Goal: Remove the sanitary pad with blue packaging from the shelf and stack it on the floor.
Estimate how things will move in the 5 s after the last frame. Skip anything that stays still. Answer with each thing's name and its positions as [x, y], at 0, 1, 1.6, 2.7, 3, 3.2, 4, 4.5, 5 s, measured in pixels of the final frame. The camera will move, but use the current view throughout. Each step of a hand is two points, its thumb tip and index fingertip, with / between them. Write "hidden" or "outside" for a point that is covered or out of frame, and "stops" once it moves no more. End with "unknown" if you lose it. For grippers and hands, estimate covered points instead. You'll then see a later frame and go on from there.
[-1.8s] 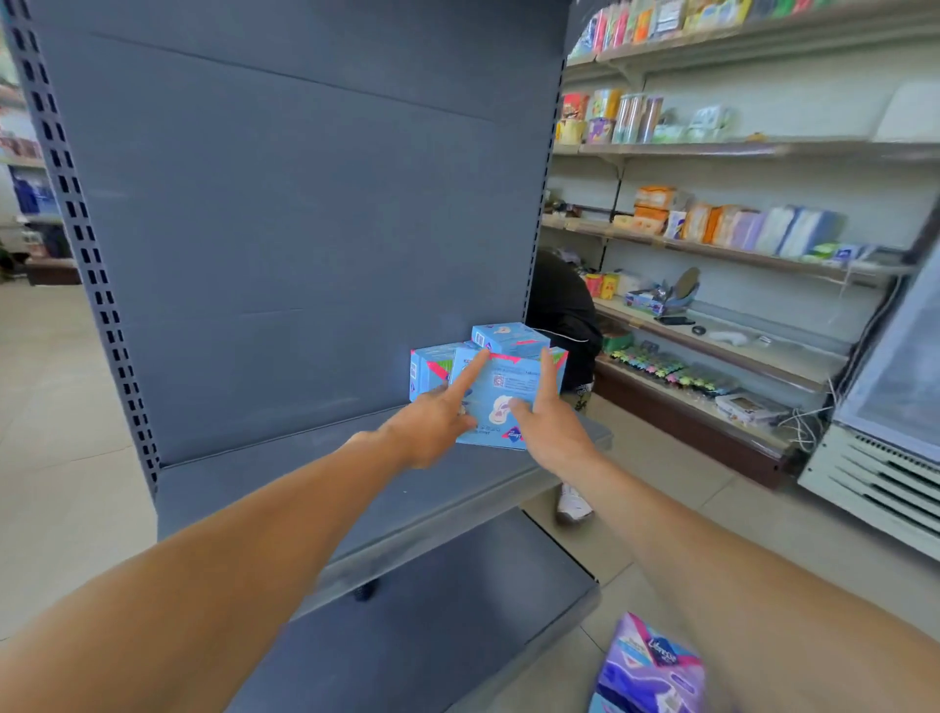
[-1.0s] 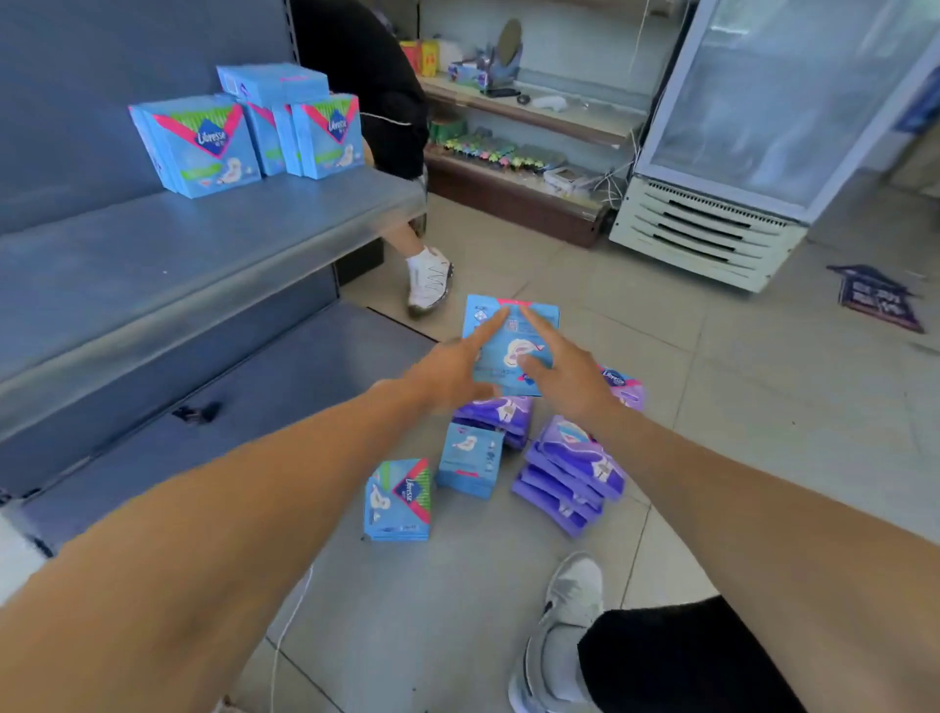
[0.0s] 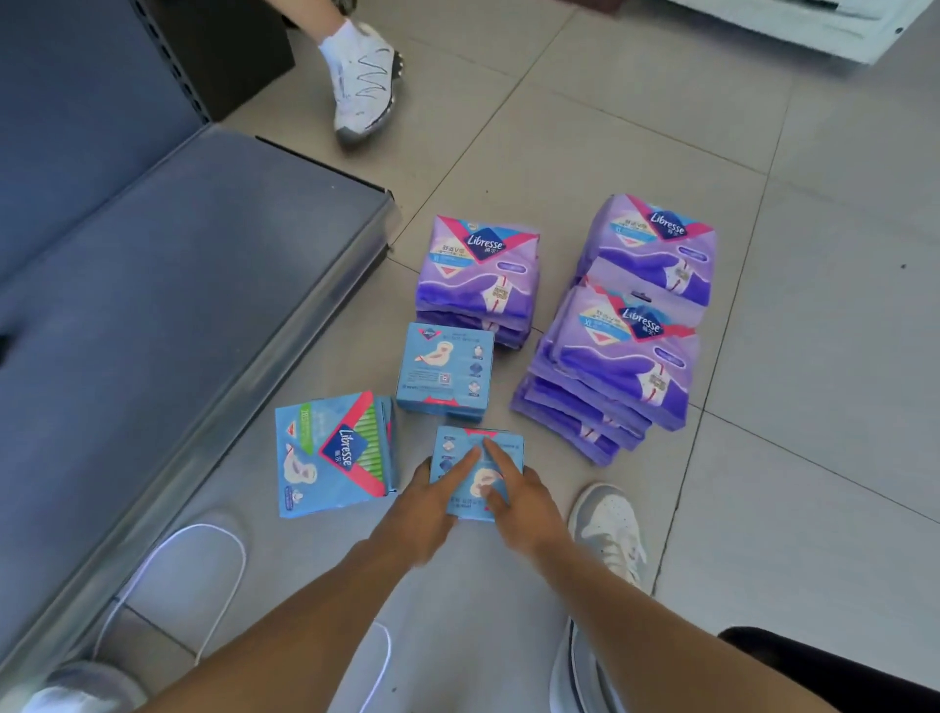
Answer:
blue sanitary pad pack with pad illustration: [477, 470] [461, 556] stops
left hand: [459, 506]/[466, 443] outside unknown
right hand: [486, 482]/[488, 437] [253, 116]/[308, 99] unknown

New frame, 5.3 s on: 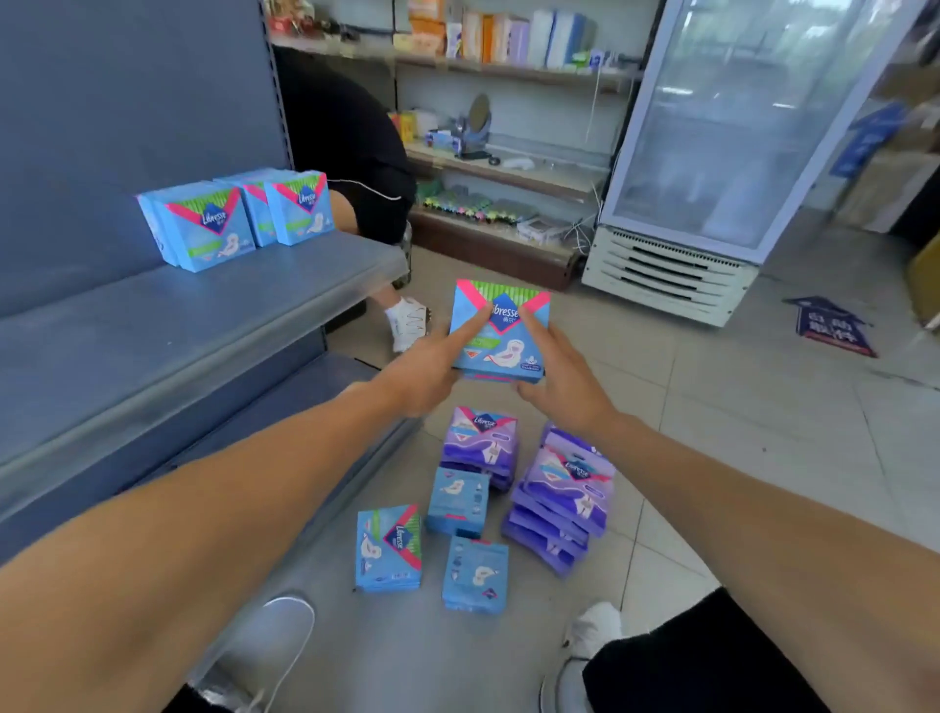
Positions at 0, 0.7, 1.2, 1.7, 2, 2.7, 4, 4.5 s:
blue and green Libresse pad pack: [499, 331] [486, 546] [485, 563] stops
blue and green Libresse pad pack: [209, 226] [209, 226] [209, 226] [209, 226] [209, 226] [209, 226] [217, 244] [261, 235]
blue and green Libresse pad pack: [301, 207] [301, 207] [301, 207] [301, 207] [301, 207] [301, 207] [284, 226] [286, 253]
left hand: [461, 366]/[485, 302] [457, 574]/[480, 520] [461, 595]/[480, 538] [442, 507]/[446, 447] [330, 376]/[329, 317] [216, 247]/[204, 189] [203, 232]/[199, 207] [227, 234]/[218, 208]
right hand: [514, 382]/[524, 308] [500, 587]/[505, 524] [504, 616]/[503, 543] [478, 506]/[486, 479] [382, 386]/[414, 391] [296, 226]/[314, 206] [307, 220]/[301, 213] [312, 240]/[314, 234]

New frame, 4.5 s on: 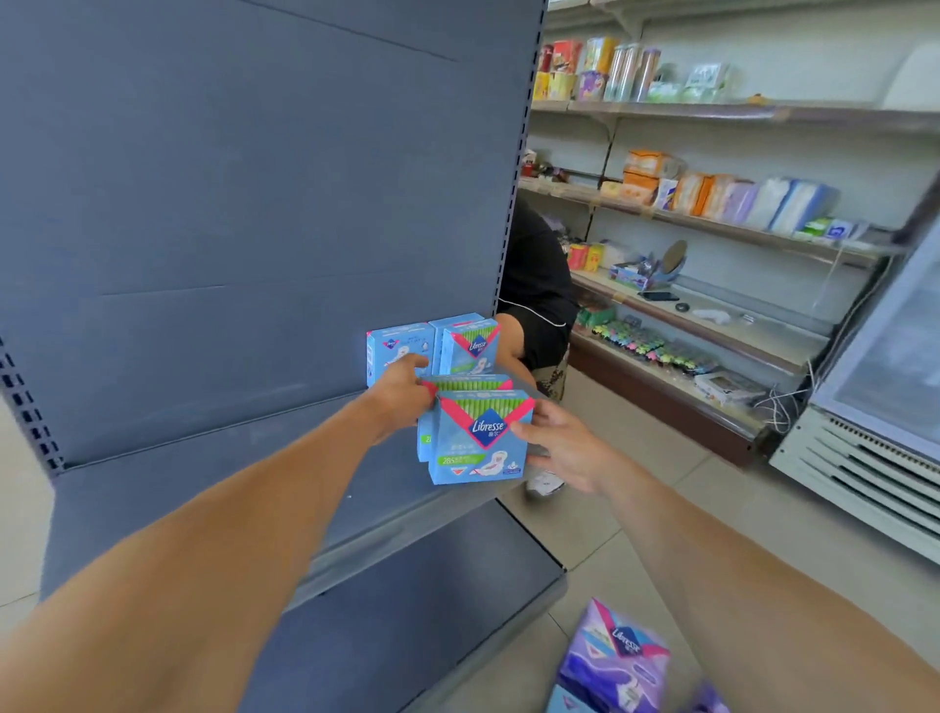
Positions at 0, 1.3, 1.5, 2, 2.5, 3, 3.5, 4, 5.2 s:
blue and green Libresse pad pack: [480, 437] outside outside [591, 710] outside outside outside stops
blue sanitary pad pack with pad illustration: [398, 351] [398, 351] [398, 351] [398, 351] [398, 351] [398, 351] [398, 351] [398, 351] [417, 359]
left hand: [431, 403]/[430, 370] outside/[674, 696] outside/[645, 699] outside/[593, 683] outside/[585, 696] outside/[589, 698] [548, 684]/[573, 599] [445, 533]/[476, 435] [396, 366]/[402, 322]
right hand: [508, 425]/[509, 412] outside outside outside/[627, 701] outside outside/[610, 709] [596, 691]/[609, 635] [538, 556]/[552, 492] [485, 359]/[495, 315]

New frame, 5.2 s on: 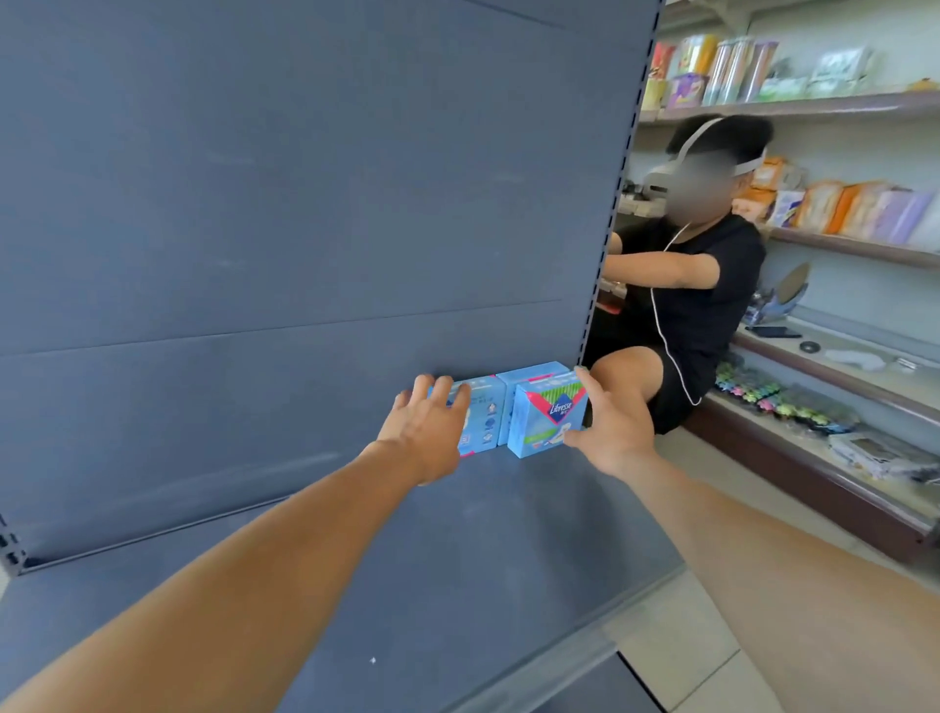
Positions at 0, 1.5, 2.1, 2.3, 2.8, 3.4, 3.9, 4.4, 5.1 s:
blue sanitary pad pack with pad illustration: [477, 415] [464, 426] [472, 427] [517, 416] hidden hidden hidden hidden hidden
blue and green Libresse pad pack: [548, 412] [475, 496] [476, 496] [522, 502] outside outside outside outside outside
left hand: [450, 438]/[461, 378] [427, 512]/[457, 422] [422, 543]/[419, 508] [464, 541]/[456, 520] outside outside outside outside outside
right hand: [571, 431]/[585, 369] [494, 489]/[498, 427] [504, 534]/[506, 495] [555, 551]/[564, 509] outside outside outside outside outside

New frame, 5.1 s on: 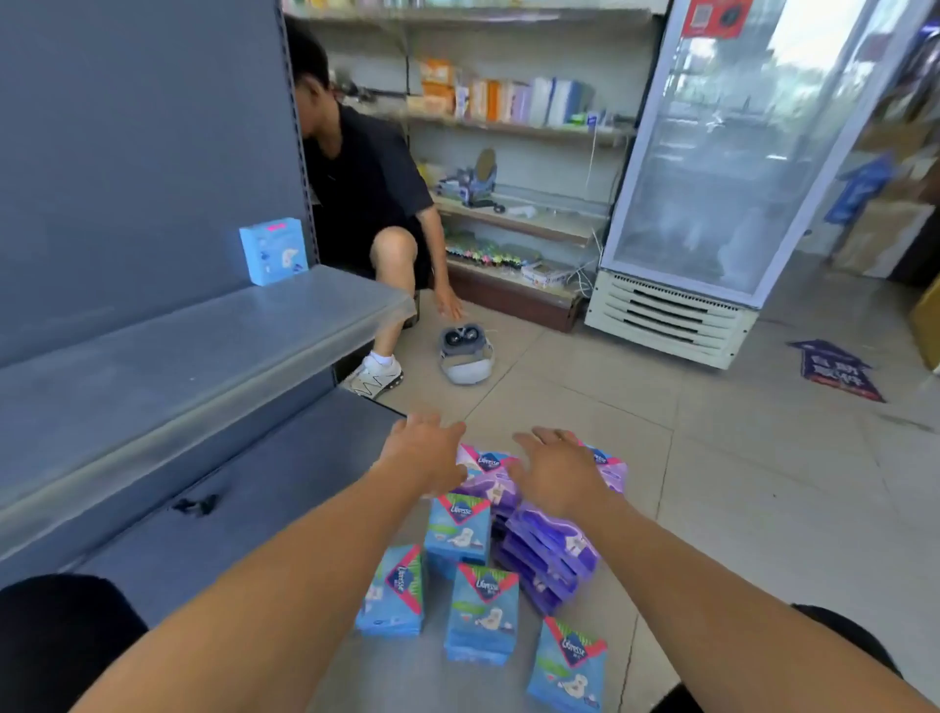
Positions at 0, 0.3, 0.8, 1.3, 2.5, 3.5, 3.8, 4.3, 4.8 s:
blue and green Libresse pad pack: [275, 250] [275, 250] [275, 250] [273, 249] [380, 216] [569, 526] [568, 587] [564, 662] [566, 667]
left hand: [464, 465]/[458, 425] [345, 371]/[340, 336] [231, 269]/[216, 228] [260, 266]/[235, 226] [354, 215]/[325, 170] [543, 556]/[543, 510] [541, 589]/[552, 544] [547, 658]/[567, 613] [551, 652]/[557, 603]
right hand: [507, 459]/[516, 436] [414, 363]/[425, 347] [306, 258]/[327, 247] [291, 250]/[304, 239] [393, 233]/[410, 187] [583, 523]/[600, 523] [589, 603]/[609, 581] [576, 663]/[593, 638] [587, 664]/[609, 619]

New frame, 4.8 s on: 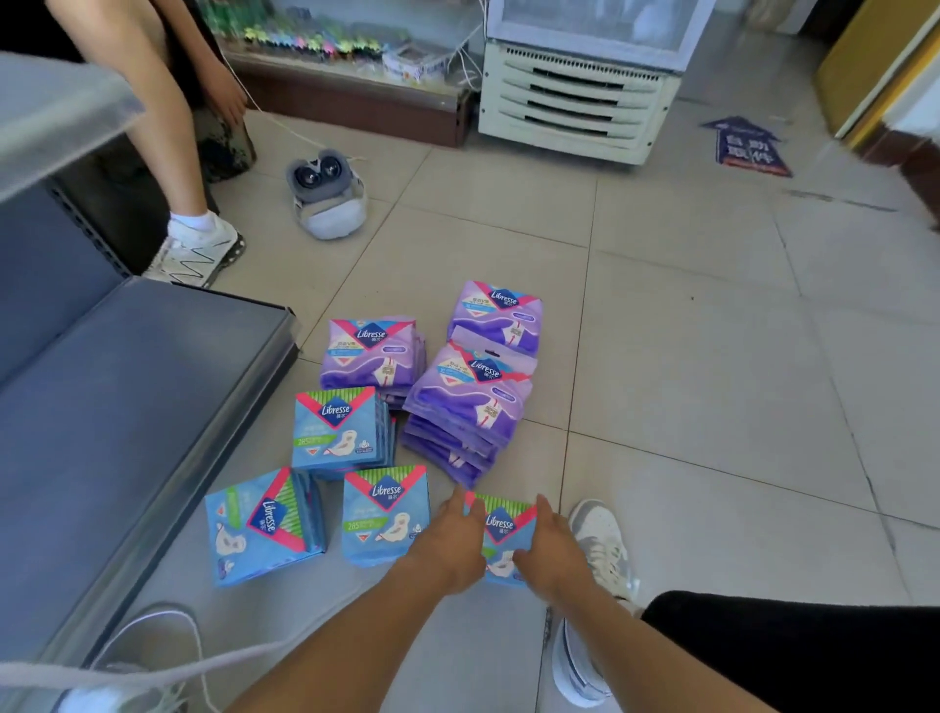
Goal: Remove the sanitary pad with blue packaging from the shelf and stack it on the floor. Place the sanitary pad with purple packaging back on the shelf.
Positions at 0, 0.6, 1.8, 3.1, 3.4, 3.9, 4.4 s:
purple Libresse pad pack: [470, 388] [470, 388] [470, 388] [556, 397] [563, 383] [555, 218] hidden
purple Libresse pad pack: [496, 315] [496, 315] [496, 315] [495, 323] [491, 322] [408, 178] outside
left hand: [477, 551]/[479, 491] [405, 473]/[382, 382] [437, 339]/[422, 303] [474, 323]/[454, 321] [463, 311]/[452, 309] [344, 189]/[341, 144] unknown
right hand: [519, 550]/[541, 491] [497, 458]/[518, 382] [499, 376]/[525, 388] [567, 414]/[566, 413] [575, 404]/[574, 401] [583, 261]/[577, 254] unknown

